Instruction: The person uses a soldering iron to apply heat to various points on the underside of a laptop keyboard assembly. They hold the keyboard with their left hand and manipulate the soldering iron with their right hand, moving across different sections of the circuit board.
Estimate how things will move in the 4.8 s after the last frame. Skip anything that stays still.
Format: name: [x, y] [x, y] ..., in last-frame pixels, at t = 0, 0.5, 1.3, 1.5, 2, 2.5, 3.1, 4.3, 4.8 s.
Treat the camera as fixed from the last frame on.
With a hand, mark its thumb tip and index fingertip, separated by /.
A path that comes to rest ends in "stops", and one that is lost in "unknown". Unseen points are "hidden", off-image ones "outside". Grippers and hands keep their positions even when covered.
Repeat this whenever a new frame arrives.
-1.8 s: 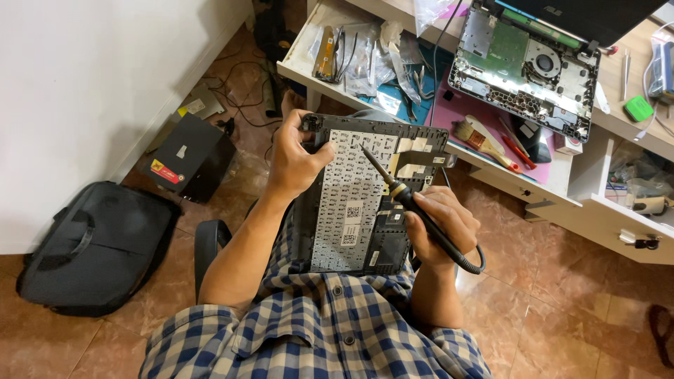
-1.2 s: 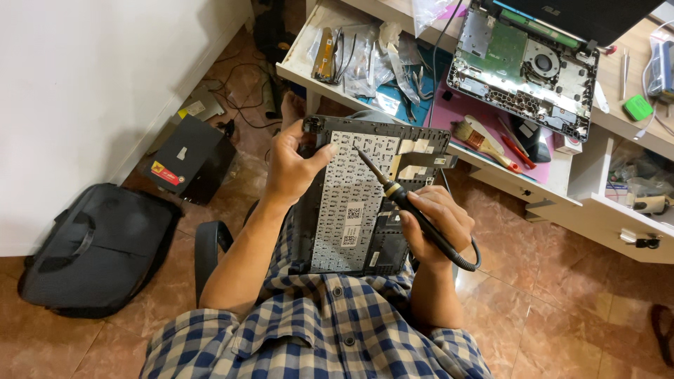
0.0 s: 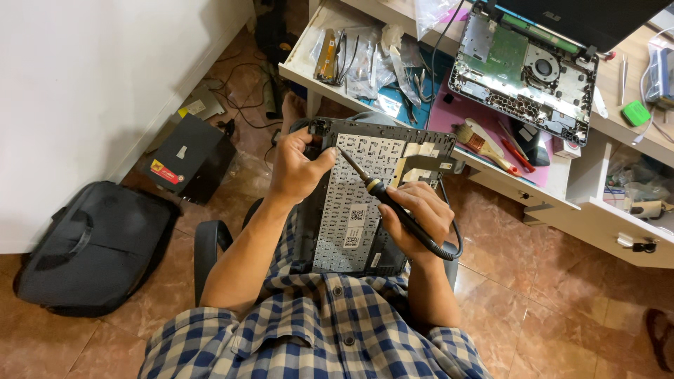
black soldering iron: [386, 198] [387, 196] [409, 201] [404, 201] [388, 203] [379, 200] [377, 200] [393, 194] [388, 195]
left hand: [336, 151]/[328, 155] [336, 151]/[331, 154] [333, 146]/[328, 148] [330, 153]/[327, 150] [331, 156]/[326, 155] [327, 155]/[327, 151] [328, 155]/[327, 150] [327, 147]/[324, 140] [335, 146]/[325, 138]
right hand: [381, 204]/[385, 193] [379, 202]/[385, 192] [404, 215]/[413, 199] [401, 214]/[410, 199] [380, 210]/[386, 199] [371, 205]/[375, 195] [369, 203]/[373, 195] [387, 197]/[393, 189] [381, 198]/[386, 189]

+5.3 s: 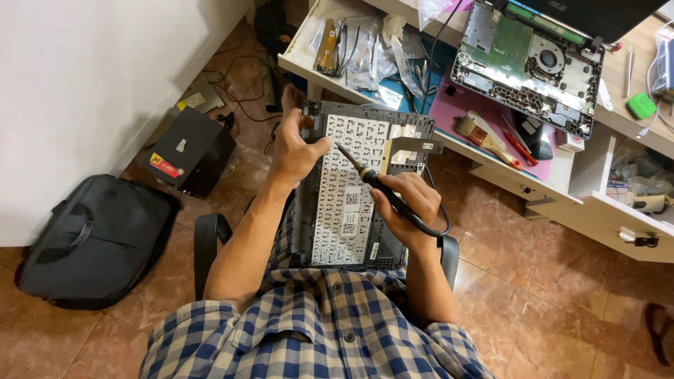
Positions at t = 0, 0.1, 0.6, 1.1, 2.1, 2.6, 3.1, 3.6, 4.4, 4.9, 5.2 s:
black soldering iron: [382, 186] [381, 185] [379, 182] [380, 182] [391, 188] [382, 189] [376, 187] [376, 186] [397, 184] [385, 190] [376, 190]
left hand: [329, 142]/[317, 131] [330, 142]/[314, 126] [334, 144]/[316, 127] [332, 143]/[316, 127] [333, 144]/[315, 126] [330, 152]/[317, 132] [329, 151]/[314, 129] [332, 153]/[315, 131] [328, 150]/[312, 128] [331, 150]/[324, 148] [329, 148]/[324, 148]
right hand: [374, 188]/[377, 179] [373, 188]/[376, 179] [370, 184]/[373, 174] [371, 181]/[375, 174] [383, 189]/[387, 180] [375, 191]/[378, 182] [367, 191]/[371, 181] [368, 189]/[371, 179] [389, 187]/[395, 178] [376, 193]/[381, 183] [369, 193]/[372, 184]

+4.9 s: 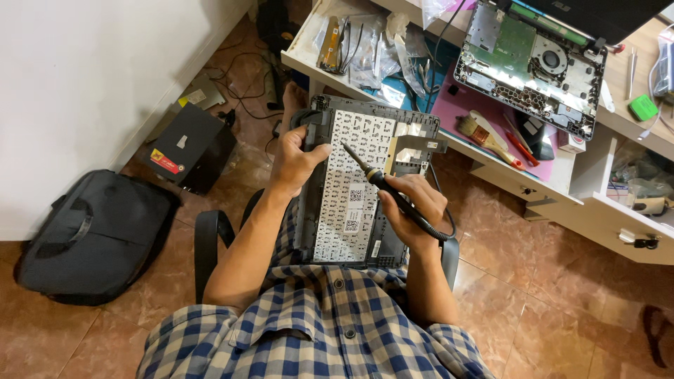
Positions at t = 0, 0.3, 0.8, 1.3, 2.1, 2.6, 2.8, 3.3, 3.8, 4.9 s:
black soldering iron: [388, 187] [379, 187] [376, 185] [376, 184] [388, 191] [374, 190] [372, 190] [370, 188] [391, 187] [372, 198]
left hand: [333, 147]/[327, 145] [332, 145]/[327, 145] [330, 146]/[329, 145] [331, 148]/[329, 145] [326, 156]/[321, 160] [327, 154]/[323, 158] [327, 156]/[324, 159] [326, 156]/[324, 160] [325, 157]/[321, 159] [329, 167]/[323, 169]
right hand: [379, 190]/[384, 180] [372, 190]/[375, 181] [368, 189]/[372, 178] [369, 187]/[372, 178] [383, 195]/[388, 185] [365, 193]/[369, 183] [365, 192]/[368, 183] [363, 192]/[366, 183] [385, 191]/[389, 180] [366, 201]/[368, 191]

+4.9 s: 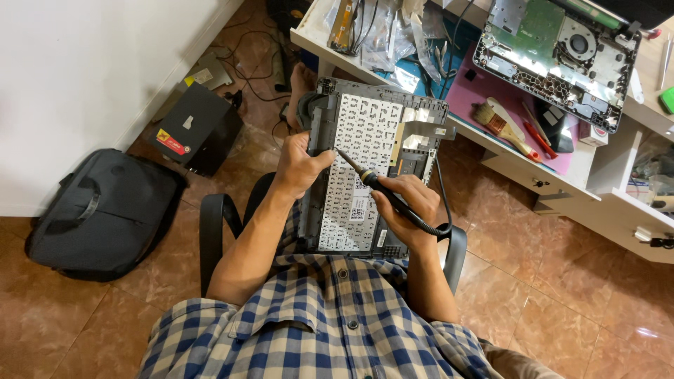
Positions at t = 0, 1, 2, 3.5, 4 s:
laptop keyboard assembly: [370, 169] [374, 151] [380, 132] stops
black soldering iron: [380, 187] [415, 174] [401, 157] [384, 152] [418, 148]
left hand: [336, 153]/[330, 155] [353, 128]/[343, 127] [344, 114]/[336, 96] [338, 114]/[325, 83] [337, 113]/[326, 85]
right hand: [374, 191]/[377, 180] [411, 182]/[416, 170] [395, 159]/[400, 150] [375, 155]/[381, 146] [413, 152]/[418, 141]

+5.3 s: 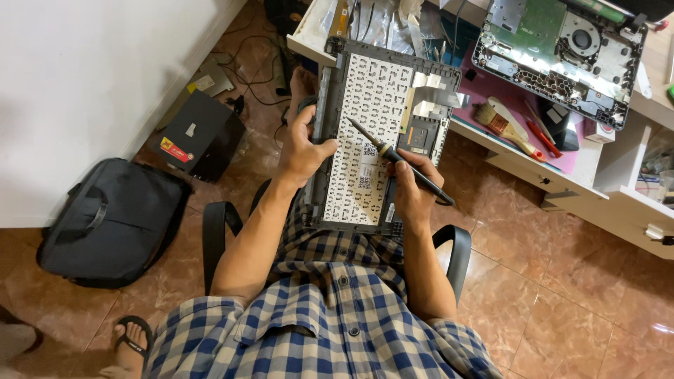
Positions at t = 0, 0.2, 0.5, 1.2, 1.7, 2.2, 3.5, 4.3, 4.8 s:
black soldering iron: [398, 160] [396, 162] [396, 166] [391, 167] [387, 171] [387, 169] [396, 172] [391, 170] [390, 170]
left hand: [340, 143]/[336, 112] [338, 146]/[333, 122] [338, 147]/[332, 131] [340, 136]/[325, 110] [338, 138]/[323, 108] [339, 139]/[325, 109] [344, 141]/[324, 108] [342, 142]/[325, 115] [341, 142]/[326, 115]
right hand: [400, 161]/[400, 149] [397, 163]/[398, 152] [393, 167]/[396, 157] [387, 169]/[390, 158] [384, 173]/[388, 164] [383, 171]/[385, 163] [392, 174]/[395, 167] [389, 174]/[391, 166] [386, 173]/[390, 165]

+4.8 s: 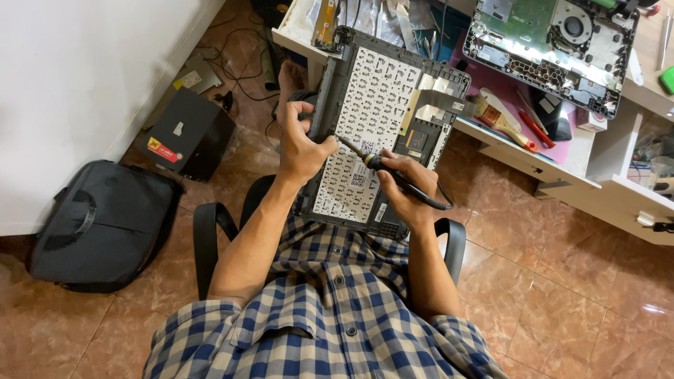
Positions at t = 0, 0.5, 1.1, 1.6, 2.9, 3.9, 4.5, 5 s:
black soldering iron: [382, 167] [382, 167] [383, 167] [383, 168] [394, 163] [411, 175] [405, 193] [397, 189]
left hand: [332, 139]/[315, 112] [333, 140]/[316, 114] [332, 139]/[316, 114] [332, 140]/[315, 115] [335, 147]/[333, 116] [342, 152]/[330, 135] [348, 153]/[332, 127] [364, 148]/[337, 112]
right hand: [378, 170]/[382, 162] [378, 171]/[381, 162] [378, 171]/[382, 162] [377, 170]/[381, 162] [398, 167]/[397, 154] [415, 182]/[417, 172] [397, 195]/[401, 188] [392, 193]/[396, 185]

